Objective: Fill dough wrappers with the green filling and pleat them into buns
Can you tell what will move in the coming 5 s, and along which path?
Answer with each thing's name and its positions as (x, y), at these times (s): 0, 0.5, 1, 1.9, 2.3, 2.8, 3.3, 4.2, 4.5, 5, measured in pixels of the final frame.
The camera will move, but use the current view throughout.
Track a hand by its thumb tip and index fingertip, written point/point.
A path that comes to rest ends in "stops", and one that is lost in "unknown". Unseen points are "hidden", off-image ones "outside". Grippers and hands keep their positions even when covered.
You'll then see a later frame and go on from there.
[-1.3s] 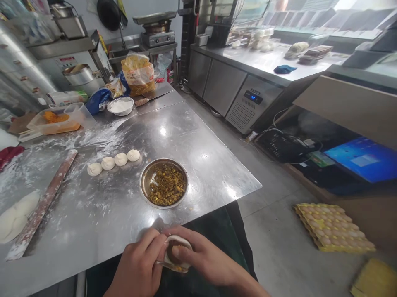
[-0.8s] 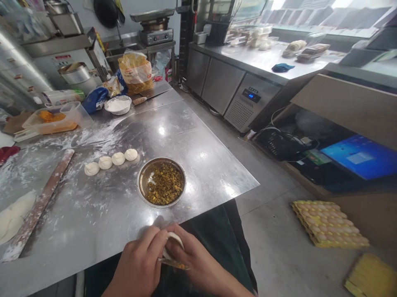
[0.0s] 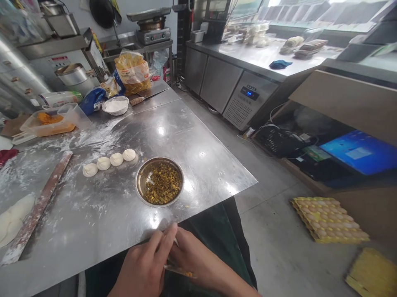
metal filling spatula: (179, 271) (175, 265) (179, 264) (179, 262) (175, 265) (180, 269) (177, 279) (176, 281) (175, 283) (171, 286)
left hand: (158, 254)/(174, 233) (162, 245)/(172, 232) (158, 251)/(175, 231) (157, 247)/(173, 227) (159, 248)/(171, 232) (160, 251)/(175, 228) (161, 250)/(174, 233) (157, 253)/(172, 237) (157, 254)/(171, 238) (155, 259)/(171, 239)
right hand: (168, 246)/(167, 249) (173, 234)/(164, 230) (169, 240)/(165, 245) (170, 238)/(162, 238) (171, 235)/(164, 240) (174, 216)/(165, 240) (172, 216)/(161, 238) (171, 217)/(160, 240) (170, 217)/(160, 240) (172, 214)/(160, 242)

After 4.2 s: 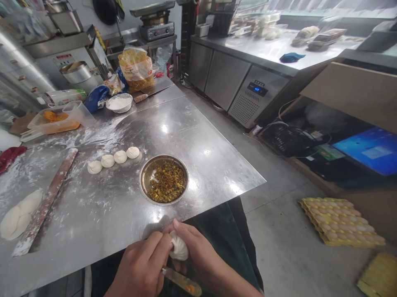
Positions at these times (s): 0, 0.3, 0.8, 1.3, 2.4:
metal filling spatula: (181, 281) (180, 284) (176, 287) (168, 291) (166, 286)

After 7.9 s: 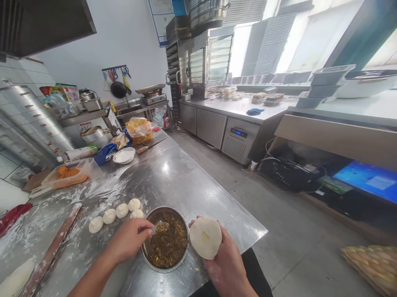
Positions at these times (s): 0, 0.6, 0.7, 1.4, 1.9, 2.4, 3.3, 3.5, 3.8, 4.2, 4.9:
metal filling spatula: (154, 229) (172, 240) (171, 243) (154, 222) (158, 224) (160, 247) (154, 238) (164, 252) (167, 249) (165, 253) (153, 232)
round dough wrapper: (205, 238) (212, 250) (211, 251) (201, 265) (200, 266) (200, 266) (200, 264) (201, 260) (206, 258) (201, 260) (199, 261)
left hand: (152, 229)/(154, 229) (161, 239)/(168, 239) (162, 238)/(167, 241) (146, 224)/(148, 229) (147, 224)/(152, 229) (150, 245)/(151, 253) (143, 241)/(147, 246) (145, 252)/(155, 250) (153, 252)/(162, 252) (152, 250)/(156, 257) (141, 234)/(144, 239)
right hand: (212, 219)/(203, 217) (215, 233)/(209, 229) (214, 234)/(209, 229) (207, 239)/(193, 241) (209, 239)/(195, 243) (210, 238)/(195, 242) (206, 236)/(194, 239) (207, 235)/(195, 236) (210, 237)/(199, 236) (208, 235)/(195, 236) (206, 234)/(192, 237)

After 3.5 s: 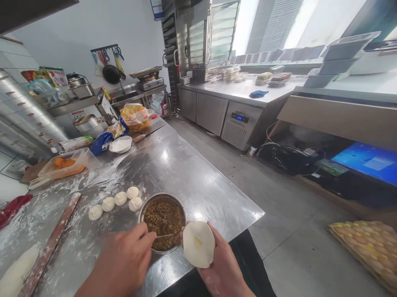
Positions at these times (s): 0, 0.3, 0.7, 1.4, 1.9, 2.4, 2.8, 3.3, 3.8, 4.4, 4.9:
metal filling spatula: (162, 237) (165, 233) (163, 238) (150, 219) (146, 208) (149, 222) (152, 228) (154, 224) (172, 218) (144, 233) (157, 213)
round dough wrapper: (198, 243) (203, 242) (199, 244) (196, 244) (197, 244) (197, 246) (196, 246) (203, 239) (175, 221) (198, 223) (200, 242)
left hand: (142, 238)/(153, 236) (151, 237)/(160, 237) (150, 236)/(154, 241) (138, 221)/(142, 226) (132, 218)/(138, 219) (139, 226)/(143, 232) (150, 225)/(156, 230) (154, 223)/(153, 226) (150, 235)/(164, 221) (135, 232)/(146, 219) (150, 218)/(157, 217)
right hand: (205, 220)/(192, 221) (208, 221)/(197, 221) (205, 220)/(193, 221) (203, 219)/(189, 223) (203, 220)/(191, 222) (203, 222)/(190, 225) (201, 222)/(190, 224) (209, 217)/(197, 217) (188, 205)/(176, 200) (203, 208)/(192, 200) (203, 222)/(195, 220)

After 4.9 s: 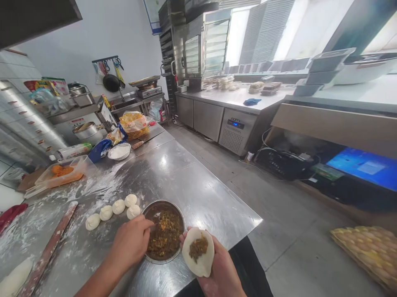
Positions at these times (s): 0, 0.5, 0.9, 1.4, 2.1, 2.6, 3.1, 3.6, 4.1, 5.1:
metal filling spatula: (155, 221) (154, 226) (164, 219) (170, 232) (142, 235) (157, 226) (155, 224) (170, 230) (145, 220) (152, 223)
round dough wrapper: (198, 251) (199, 239) (169, 223) (173, 229) (196, 225) (199, 247) (191, 228) (175, 229) (179, 229) (189, 231)
left hand: (148, 227)/(156, 226) (152, 224)/(155, 221) (143, 238)/(159, 222) (142, 251)/(162, 236) (134, 228)/(142, 216) (151, 225)/(160, 225) (149, 226)/(155, 218) (145, 255)/(163, 238) (131, 229)/(140, 223) (144, 223)/(148, 221)
right hand: (201, 230)/(193, 228) (206, 217)/(196, 218) (176, 207)/(168, 204) (184, 208)/(170, 208) (198, 209)/(190, 206) (200, 227)/(191, 226) (197, 212)/(189, 210) (185, 211)/(175, 209) unknown

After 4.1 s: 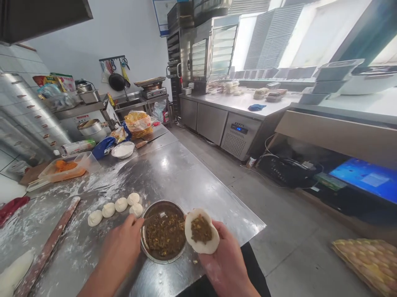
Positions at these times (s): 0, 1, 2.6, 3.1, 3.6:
metal filling spatula: (148, 219) (155, 222) hidden hidden (162, 251)
round dough wrapper: (185, 230) (194, 232) (177, 236) (178, 245) (176, 251)
left hand: (135, 227)/(143, 221) (148, 222)/(151, 220) unknown

